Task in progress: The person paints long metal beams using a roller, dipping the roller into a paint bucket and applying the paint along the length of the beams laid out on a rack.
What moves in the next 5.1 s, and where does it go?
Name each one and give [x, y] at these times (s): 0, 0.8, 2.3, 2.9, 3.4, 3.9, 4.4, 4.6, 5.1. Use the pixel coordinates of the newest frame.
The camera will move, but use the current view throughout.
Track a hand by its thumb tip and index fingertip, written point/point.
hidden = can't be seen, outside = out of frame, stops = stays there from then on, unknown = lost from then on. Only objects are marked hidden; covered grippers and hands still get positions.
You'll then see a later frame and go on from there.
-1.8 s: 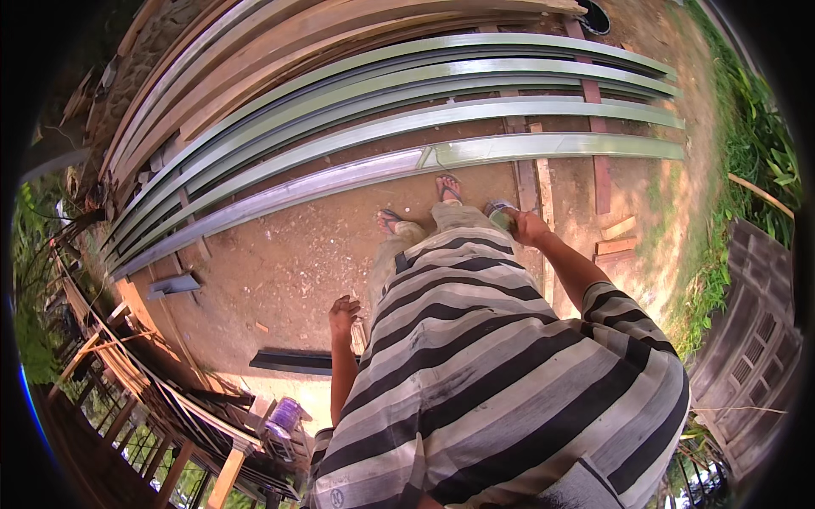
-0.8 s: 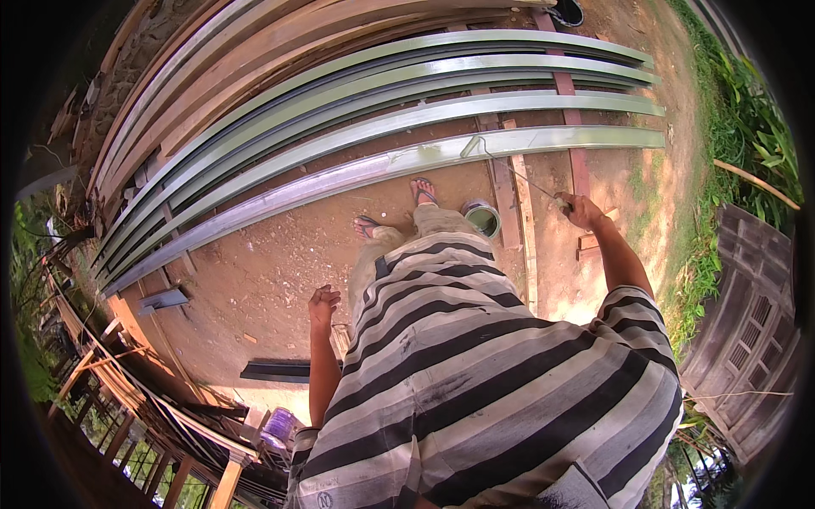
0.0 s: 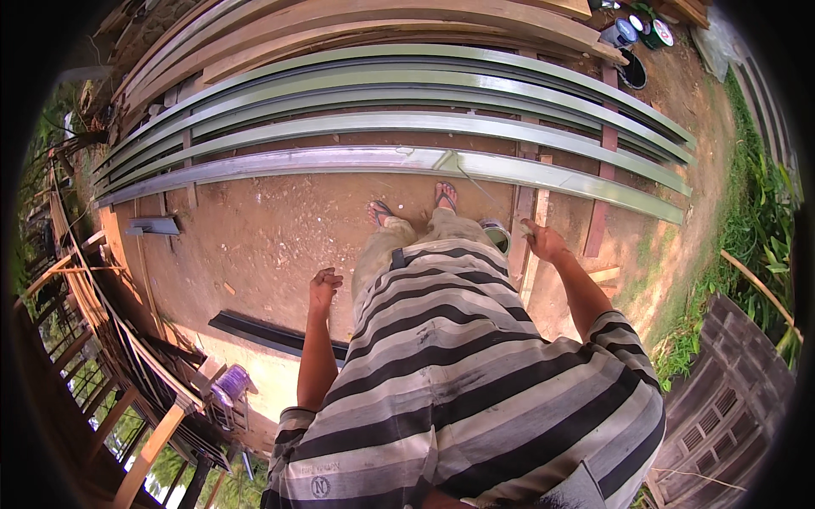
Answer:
long-handled paint roller: [486, 193] [426, 194] [459, 208] [359, 188] [493, 204] [402, 185] [510, 198] [549, 211] [405, 185]
left hand: [332, 274]/[335, 268] [285, 293]/[290, 290] [271, 282]/[276, 277] [287, 288]/[293, 285] [297, 274]/[302, 269] [310, 274]/[314, 269] [308, 272]/[312, 265] [311, 269]/[314, 263] [308, 281]/[312, 275]
right hand: [529, 236]/[526, 220] [468, 237]/[467, 222] [488, 252]/[489, 240] [389, 214]/[391, 199] [531, 248]/[529, 233] [438, 218]/[437, 202] [550, 238]/[550, 224] [581, 246]/[579, 236] [441, 213]/[438, 197]

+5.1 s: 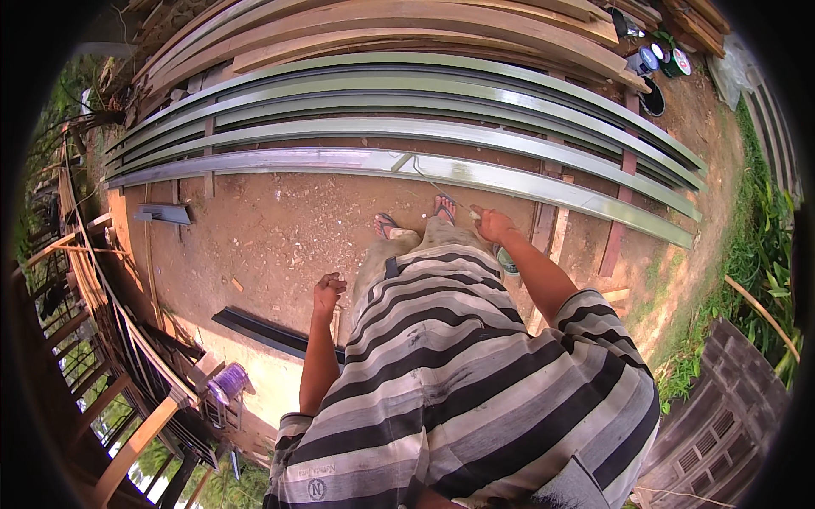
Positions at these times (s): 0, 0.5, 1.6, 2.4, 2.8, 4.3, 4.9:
long-handled paint roller: [443, 191] [429, 189] [353, 190] [350, 188] [398, 200] [361, 198] [363, 191]
left hand: [336, 279]/[339, 274] [340, 295]/[344, 293] [274, 283]/[280, 280] [265, 286]/[271, 282] [272, 283]/[278, 281] [272, 279]/[278, 274] [246, 344]/[253, 338]
right hand: [477, 222]/[475, 206] [463, 221]/[463, 207] [384, 221]/[380, 202] [384, 219]/[383, 202] [429, 235]/[428, 214] [388, 233]/[389, 212] [391, 223]/[392, 202]

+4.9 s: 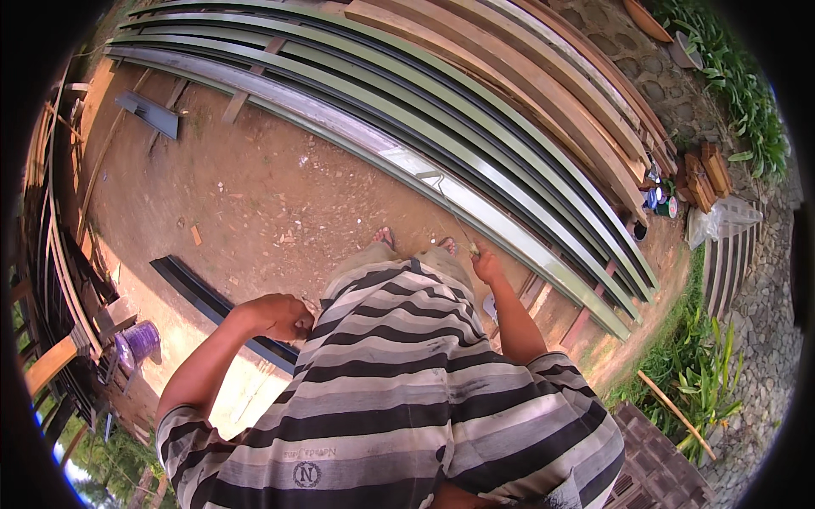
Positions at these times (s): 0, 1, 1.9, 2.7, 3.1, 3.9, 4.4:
long-handled paint roller: [453, 214] [423, 190] [402, 186] [411, 190] [496, 244] [573, 291] [584, 290]
left hand: [304, 339]/[308, 332] [328, 407]/[347, 393] [318, 398]/[340, 387] [287, 386]/[301, 376] [270, 316]/[276, 309] [323, 246]/[317, 240] [365, 217]/[357, 213]
right hand: [472, 255]/[476, 237] [449, 226]/[452, 209] [418, 225]/[418, 207] [417, 217]/[417, 205] [480, 270]/[485, 261] [557, 294]/[559, 293] [568, 283]/[567, 280]

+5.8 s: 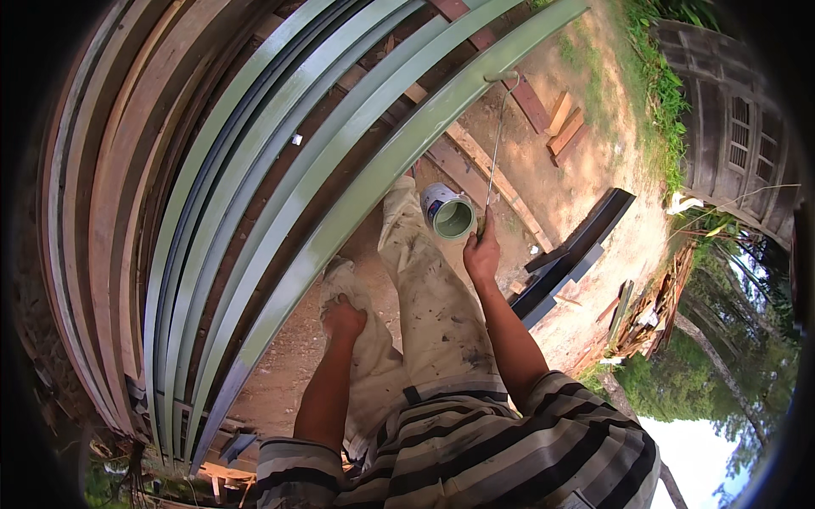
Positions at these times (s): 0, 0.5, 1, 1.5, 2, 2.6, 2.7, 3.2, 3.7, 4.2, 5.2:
long-handled paint roller: [494, 159] [474, 175] [496, 143] [572, 62] [593, 45] [584, 55] [571, 72] [583, 56] [568, 74] [502, 127] [517, 78]
left hand: [356, 308]/[340, 299] [344, 336]/[331, 329] [336, 315]/[323, 308] [369, 305]/[350, 299] [383, 307]/[363, 304] [383, 304]/[363, 302] [380, 305]/[361, 304] [379, 309]/[362, 308] [390, 276]/[372, 273] [401, 268]/[387, 255] [396, 258]/[380, 252]
right hand: [474, 237]/[491, 211] [456, 259]/[469, 234] [472, 220]/[488, 194] [558, 116]/[570, 98] [580, 79]/[591, 67] [575, 107]/[582, 89] [563, 134]/[571, 114] [574, 112]/[583, 94] [555, 140]/[564, 119] [492, 224]/[507, 198] [496, 159]/[511, 134]

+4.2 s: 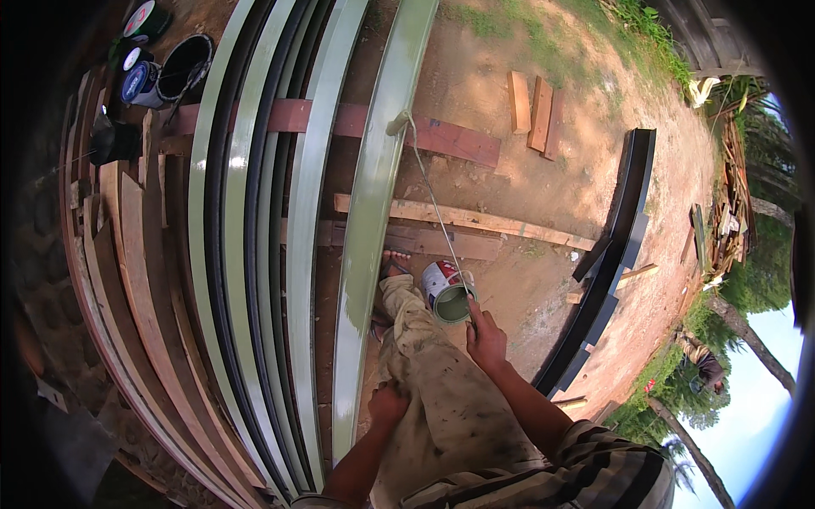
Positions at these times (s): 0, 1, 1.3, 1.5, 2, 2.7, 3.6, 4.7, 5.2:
long-handled paint roller: [436, 210] [412, 147] [436, 39] [444, 7] [420, 82] [397, 265] [396, 308] [373, 423] [378, 397]
left hand: [406, 393]/[395, 381] [399, 387]/[388, 381] [445, 355]/[423, 345] [475, 357]/[440, 334] [471, 362]/[445, 341] [402, 431]/[391, 414] [403, 440]/[396, 426] [389, 468]/[383, 458] [389, 469]/[383, 460]
right hand: [471, 328]/[472, 298] [441, 263]/[439, 228] [443, 112]/[446, 79] [450, 70]/[451, 41] [447, 197]/[443, 159] [425, 350]/[431, 325] [414, 367]/[413, 346] [414, 462]/[408, 451] [407, 437]/[404, 426]

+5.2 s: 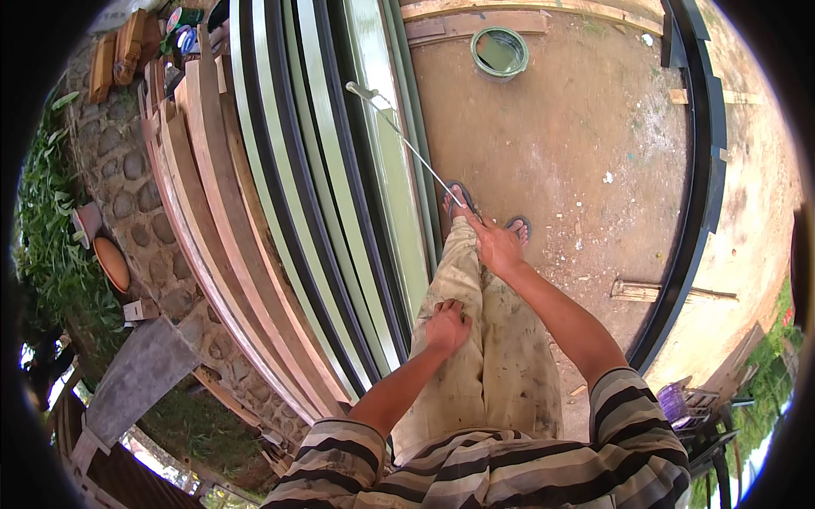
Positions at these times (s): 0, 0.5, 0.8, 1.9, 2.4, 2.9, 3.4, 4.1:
long-handled paint roller: [415, 150] [438, 231] [418, 167] [430, 293] [425, 291] [372, 384] [245, 497] [260, 505]
left hand: [466, 319]/[460, 306] [473, 322]/[466, 311] [473, 321]/[467, 310] [483, 386]/[472, 368] [496, 398]/[487, 382] [451, 399]/[449, 387] [412, 405]/[414, 396] [412, 399]/[415, 393]
right hand: [482, 238]/[468, 206] [511, 306]/[495, 279] [489, 263]/[474, 231] [482, 361]/[474, 336] [477, 353]/[465, 328] [443, 424]/[434, 407] outside/[302, 497] outside/[314, 504]

